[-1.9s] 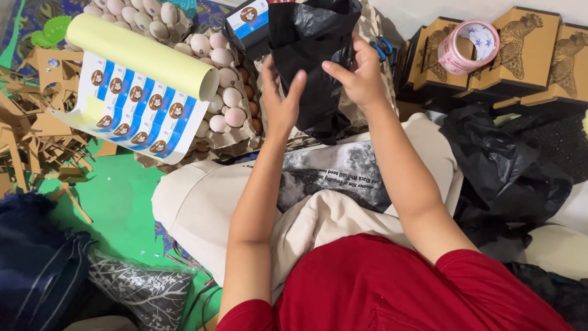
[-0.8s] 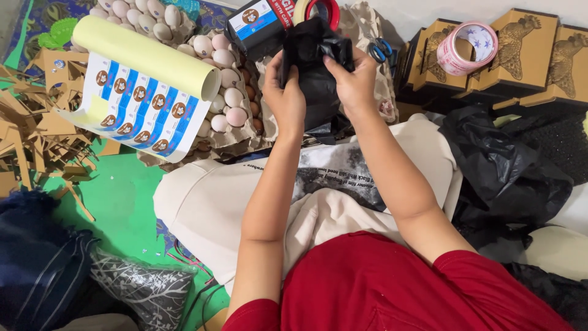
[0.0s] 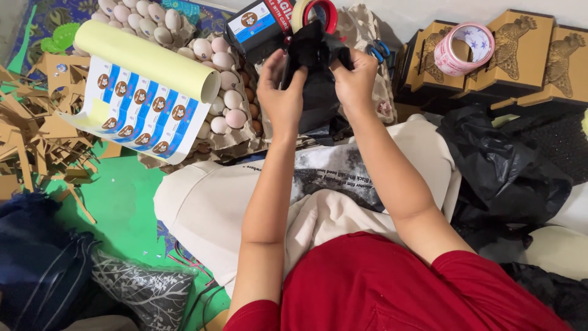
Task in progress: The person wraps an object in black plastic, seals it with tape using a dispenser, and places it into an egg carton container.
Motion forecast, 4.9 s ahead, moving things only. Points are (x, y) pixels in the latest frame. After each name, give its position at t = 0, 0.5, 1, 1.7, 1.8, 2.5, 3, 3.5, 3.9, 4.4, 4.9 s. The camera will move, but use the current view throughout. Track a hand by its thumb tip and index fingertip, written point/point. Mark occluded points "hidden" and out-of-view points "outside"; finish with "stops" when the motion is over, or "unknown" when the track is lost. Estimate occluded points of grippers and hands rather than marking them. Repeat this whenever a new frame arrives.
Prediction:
black plastic-wrapped package: (317, 80) (317, 84) (317, 88) (312, 85) (313, 84) (315, 84) (314, 85) (310, 85) (309, 85) (307, 90) (305, 91)
left hand: (302, 68)/(283, 52) (334, 61)/(312, 56) (318, 34)/(322, 18) (292, 76)/(253, 59) (294, 74)/(268, 63) (296, 76)/(282, 61) (289, 73)/(259, 66) (277, 76)/(274, 68) (296, 85)/(280, 72) (290, 86)/(274, 72) (307, 79)/(258, 66)
right hand: (322, 49)/(344, 75) (334, 59)/(338, 73) (321, 56)/(322, 65) (319, 59)/(338, 80) (320, 59)/(338, 79) (315, 62)/(322, 59) (325, 60)/(324, 62) (325, 59)/(325, 64) (323, 61)/(321, 61) (320, 82)/(311, 60) (317, 89)/(304, 66)

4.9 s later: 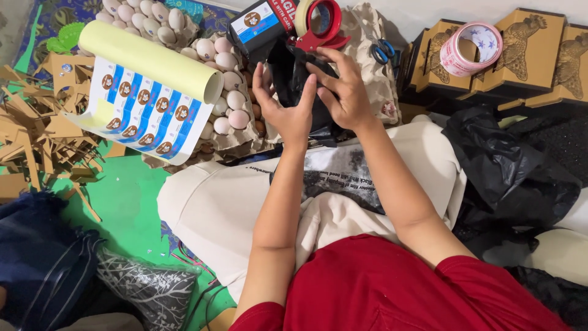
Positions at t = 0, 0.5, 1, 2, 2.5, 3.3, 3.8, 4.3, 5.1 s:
black plastic-wrapped package: (307, 90) (311, 91) (313, 93) (312, 93) (311, 94) (312, 95) (313, 97) (314, 99) (317, 101)
left hand: (309, 78)/(260, 65) (302, 78)/(263, 64) (307, 80)/(269, 65) (307, 78)/(271, 63) (301, 81)/(275, 85) (292, 84)/(268, 78) (293, 86)/(282, 84) (299, 87)/(297, 83) (304, 88)/(307, 86)
right hand: (320, 88)/(306, 65) (329, 71)/(328, 46) (306, 76)/(297, 51) (301, 38)/(302, 29) (310, 75)/(306, 67) (307, 76)/(302, 73) (307, 75)/(302, 71) (308, 76)/(304, 70) (318, 78)/(314, 80)

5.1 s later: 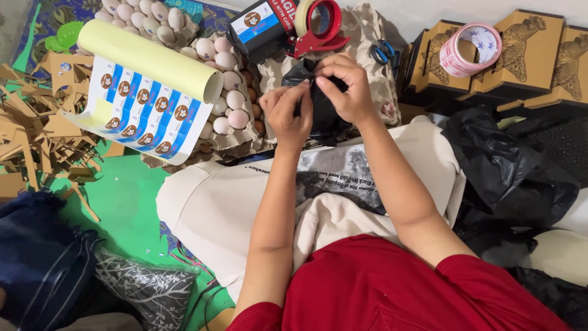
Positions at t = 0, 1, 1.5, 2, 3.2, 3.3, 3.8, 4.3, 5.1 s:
left hand: (304, 87)/(308, 86) (303, 85)/(282, 60) (308, 86)/(308, 84) (325, 95)/(293, 79) (301, 83)/(278, 63) (300, 84)/(281, 64) (298, 93)/(285, 68) (304, 94)/(289, 67) (302, 88)/(316, 77)
right hand: (318, 78)/(314, 80) (325, 77)/(318, 75) (325, 79)/(330, 69) (333, 70)/(333, 59) (307, 98)/(301, 82) (309, 98)/(300, 83) (318, 91)/(305, 74) (302, 59)/(290, 49) (307, 45)/(305, 44)

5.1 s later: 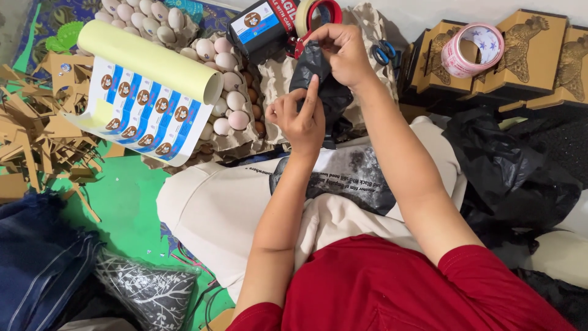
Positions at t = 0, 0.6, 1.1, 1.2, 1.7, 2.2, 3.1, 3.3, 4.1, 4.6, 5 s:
left hand: (303, 90)/(317, 79) (305, 91)/(318, 76) (311, 86)/(306, 74) (319, 92)/(305, 75) (307, 90)/(296, 75) (298, 93)/(297, 82) (303, 98)/(305, 90) (304, 99)/(292, 85) (307, 86)/(257, 67) (316, 89)/(295, 66) (317, 92)/(303, 75)
right hand: (308, 47)/(306, 46) (317, 39)/(311, 29) (330, 88)/(323, 82) (330, 88)/(323, 83) (320, 85)/(317, 77) (318, 85)/(312, 83) (317, 97)/(311, 100) (324, 100)/(310, 98) (343, 86)/(352, 60) (334, 84)/(356, 48) (312, 88)/(304, 41)

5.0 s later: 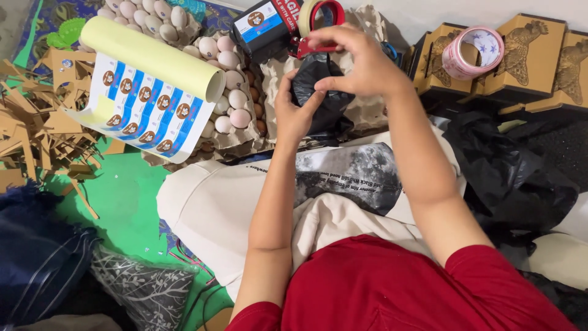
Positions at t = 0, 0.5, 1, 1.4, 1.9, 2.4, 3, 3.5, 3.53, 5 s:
left hand: (320, 90)/(306, 74) (321, 86)/(307, 73) (323, 89)/(300, 68) (325, 90)/(291, 63) (319, 88)/(292, 64) (317, 91)/(313, 82) (308, 87)/(315, 84) (313, 87)/(317, 83) (314, 87)/(317, 83) (309, 95)/(311, 102)
right hand: (316, 85)/(308, 39) (303, 68)/(313, 63) (314, 82)/(318, 69) (298, 86)/(301, 77) (320, 81)/(315, 64) (327, 75)/(315, 74) (323, 91)/(326, 82) (325, 83)/(325, 86) (325, 82)/(326, 87) (320, 113)/(321, 78)

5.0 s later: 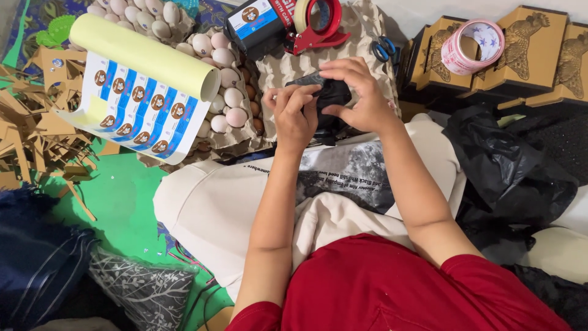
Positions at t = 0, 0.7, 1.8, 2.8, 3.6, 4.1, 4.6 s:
left hand: (306, 92)/(309, 100) (313, 101)/(311, 110) (309, 98)/(306, 101) (315, 96)/(308, 102) (314, 102)/(309, 103) (329, 108)/(315, 92) (317, 102)/(305, 91)
right hand: (318, 111)/(319, 75) (342, 88)/(331, 83) (338, 70)/(343, 64) (320, 90)/(321, 88) (323, 98)/(319, 87) (323, 101)/(320, 87) (318, 93)/(316, 96)

